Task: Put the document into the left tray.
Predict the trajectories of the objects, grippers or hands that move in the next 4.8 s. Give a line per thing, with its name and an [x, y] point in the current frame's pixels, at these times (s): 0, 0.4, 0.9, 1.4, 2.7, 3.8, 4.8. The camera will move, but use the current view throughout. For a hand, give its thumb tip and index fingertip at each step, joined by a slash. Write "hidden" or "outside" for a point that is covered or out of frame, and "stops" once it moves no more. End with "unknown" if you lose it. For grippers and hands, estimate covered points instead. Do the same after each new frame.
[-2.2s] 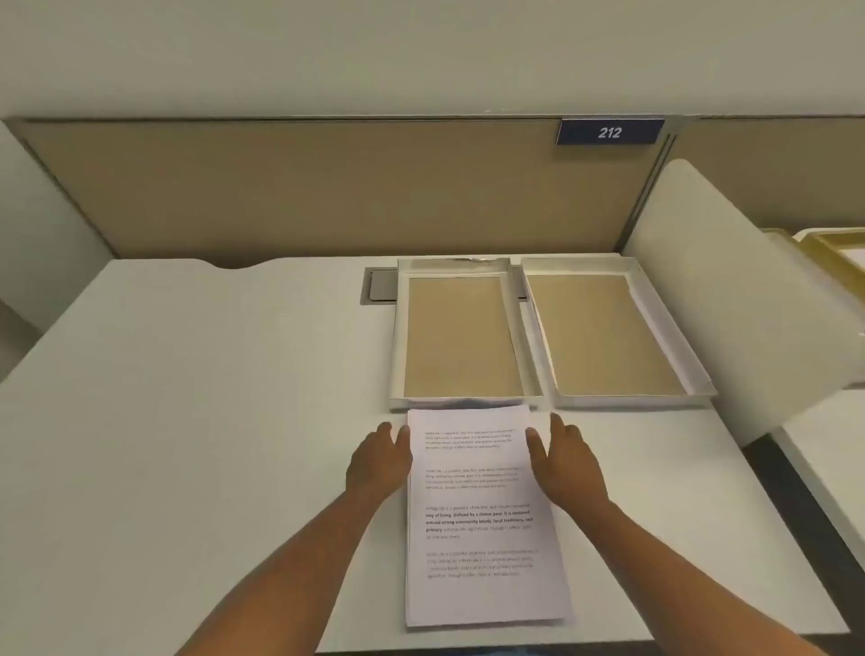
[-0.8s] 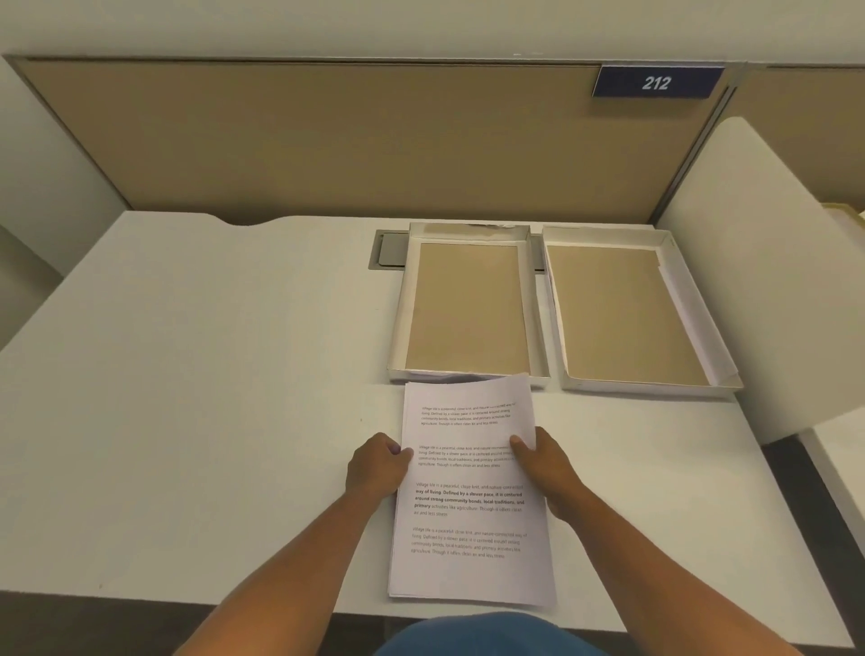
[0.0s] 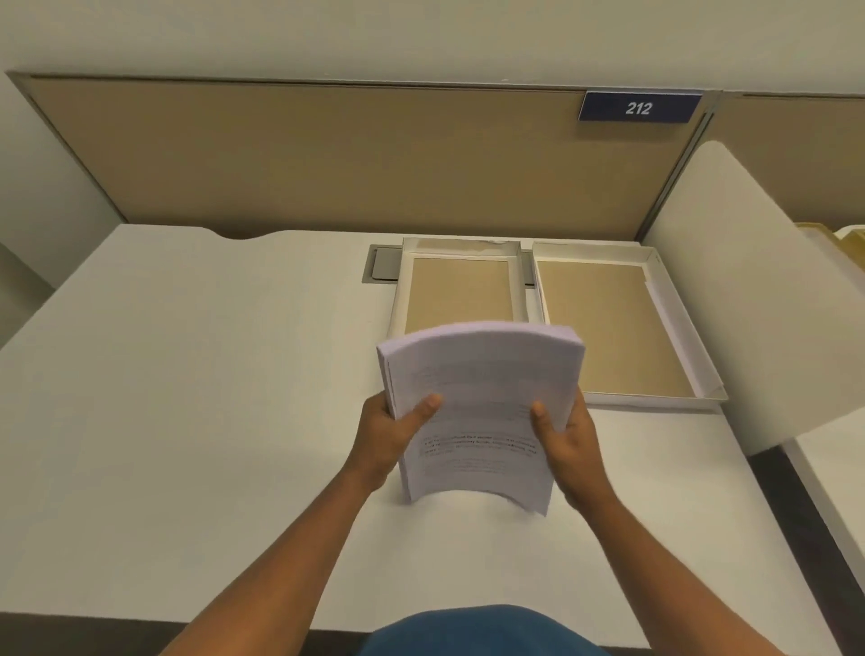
stack of printed white paper: [480, 417] [487, 414] [483, 419] [477, 378] [464, 320] stops
left hand: [437, 392]/[438, 384] [446, 406]/[439, 395] [439, 446]/[433, 434] [443, 407]/[436, 394] [438, 322]/[422, 329] [423, 379]/[404, 346] [434, 279]/[416, 249]
right hand: [534, 400]/[538, 371] [539, 408]/[535, 394] [515, 443]/[516, 422] [512, 408]/[511, 397] [487, 322]/[508, 332] [496, 377]/[509, 320] [499, 277]/[515, 273]

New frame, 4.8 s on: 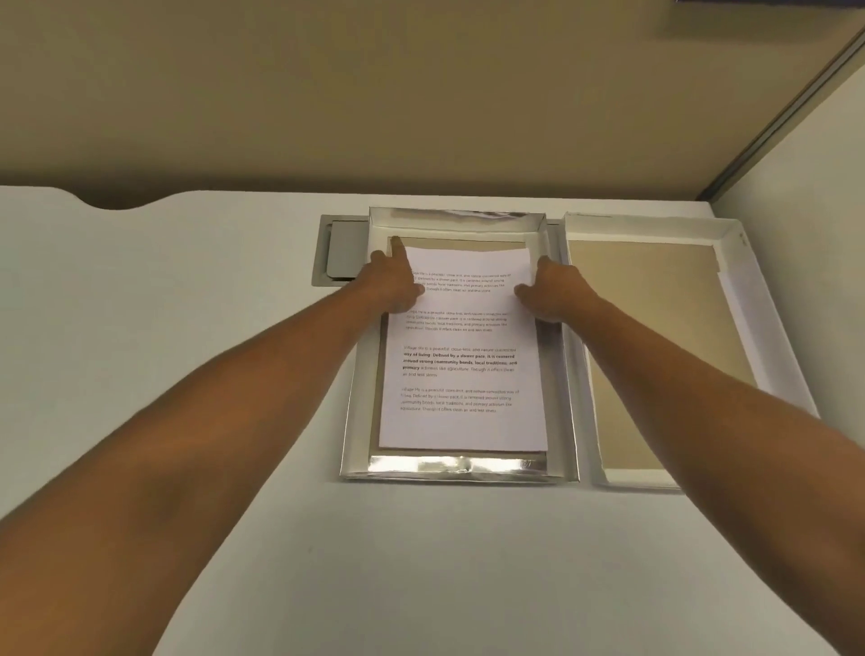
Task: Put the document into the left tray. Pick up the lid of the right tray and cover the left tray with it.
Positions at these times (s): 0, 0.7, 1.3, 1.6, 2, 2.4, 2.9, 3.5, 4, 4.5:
white box lid with floral patches: [683, 345] [683, 345] [683, 345] [691, 350] [716, 352] [685, 285] [524, 101] [468, 290] [465, 304] [462, 337]
left hand: [421, 287]/[391, 234] [402, 264]/[393, 248] [424, 272]/[397, 246] [438, 311]/[415, 290] [452, 344]/[427, 308] [451, 343]/[424, 303] [366, 320]/[391, 312] [326, 355]/[354, 378] [348, 332]/[357, 369] [354, 388]/[352, 419]
right hand: [520, 285]/[542, 271] [522, 259]/[524, 261] [574, 308]/[591, 305] [581, 397]/[599, 394] [655, 432]/[638, 426] [686, 408]/[701, 375] [856, 294]/[806, 292] [644, 373]/[610, 374] [583, 371]/[586, 368] [573, 428]/[571, 444]

